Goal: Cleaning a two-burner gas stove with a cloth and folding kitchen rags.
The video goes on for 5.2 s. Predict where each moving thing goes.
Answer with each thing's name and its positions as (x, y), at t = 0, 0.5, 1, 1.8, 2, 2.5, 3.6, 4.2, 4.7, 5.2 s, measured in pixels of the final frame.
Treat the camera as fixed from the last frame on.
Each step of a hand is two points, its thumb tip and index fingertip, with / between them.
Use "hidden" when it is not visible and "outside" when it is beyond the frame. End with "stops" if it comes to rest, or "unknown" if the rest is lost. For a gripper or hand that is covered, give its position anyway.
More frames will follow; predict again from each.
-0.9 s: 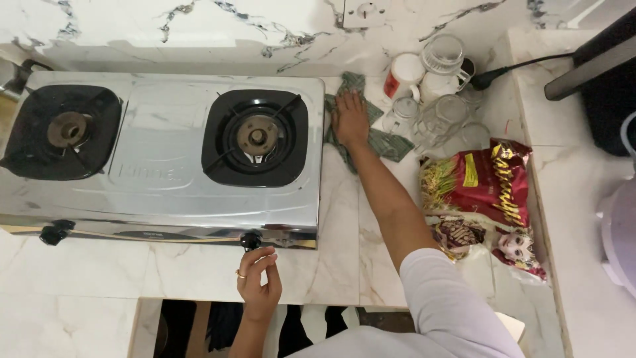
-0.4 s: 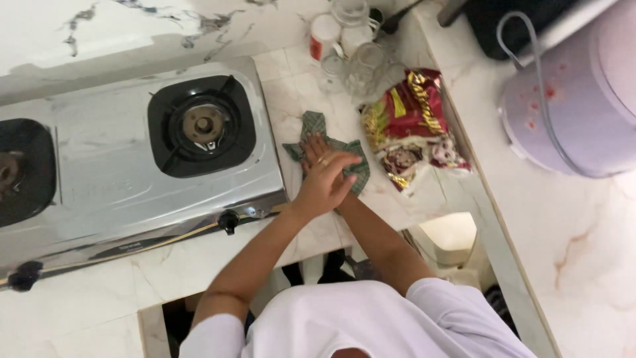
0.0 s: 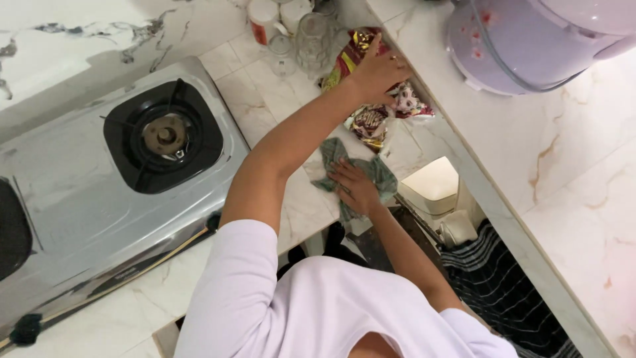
green checked cloth: (356, 179) (397, 188) (349, 126) (376, 124) (355, 97) (392, 154) (339, 200) (241, 98) (288, 149) (276, 249)
red and gold rice bag: (376, 92) (343, 119) (321, 135) (327, 132) (321, 135) (314, 132) (359, 88) stops
left hand: (393, 109)/(413, 72) (336, 129)/(334, 121) (304, 155)/(312, 148) (322, 164)/(308, 129) (331, 191)/(275, 160) (329, 180)/(274, 156) (359, 143)/(320, 107) (263, 209)/(252, 200) (264, 238)/(261, 232) outside
right hand: (337, 188)/(329, 174) (394, 193)/(389, 179) (320, 141)/(317, 124) (347, 119)/(359, 103) (341, 93)/(347, 75) (377, 144)/(382, 124) (327, 209)/(320, 193) (210, 91)/(197, 71) (261, 136)/(249, 117) (270, 267)/(258, 249)

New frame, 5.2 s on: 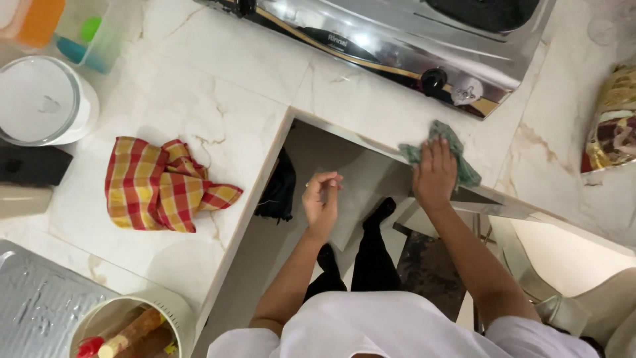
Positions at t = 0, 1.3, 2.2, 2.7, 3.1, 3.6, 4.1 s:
green checked cloth: (440, 157) (450, 144) (557, 208) (511, 175) (458, 193) (429, 181) (453, 172)
left hand: (335, 181)/(337, 176) (345, 102)/(347, 88) (339, 65)/(338, 69) (419, 136)/(426, 128) (398, 127)/(396, 118) (404, 122)/(402, 99) (395, 128)/(402, 118)
right hand: (416, 164)/(427, 142) (425, 130)/(461, 134) (577, 201)/(613, 217) (498, 154)/(534, 166) (451, 187)/(460, 189) (441, 184)/(442, 184) (452, 147)/(474, 137)

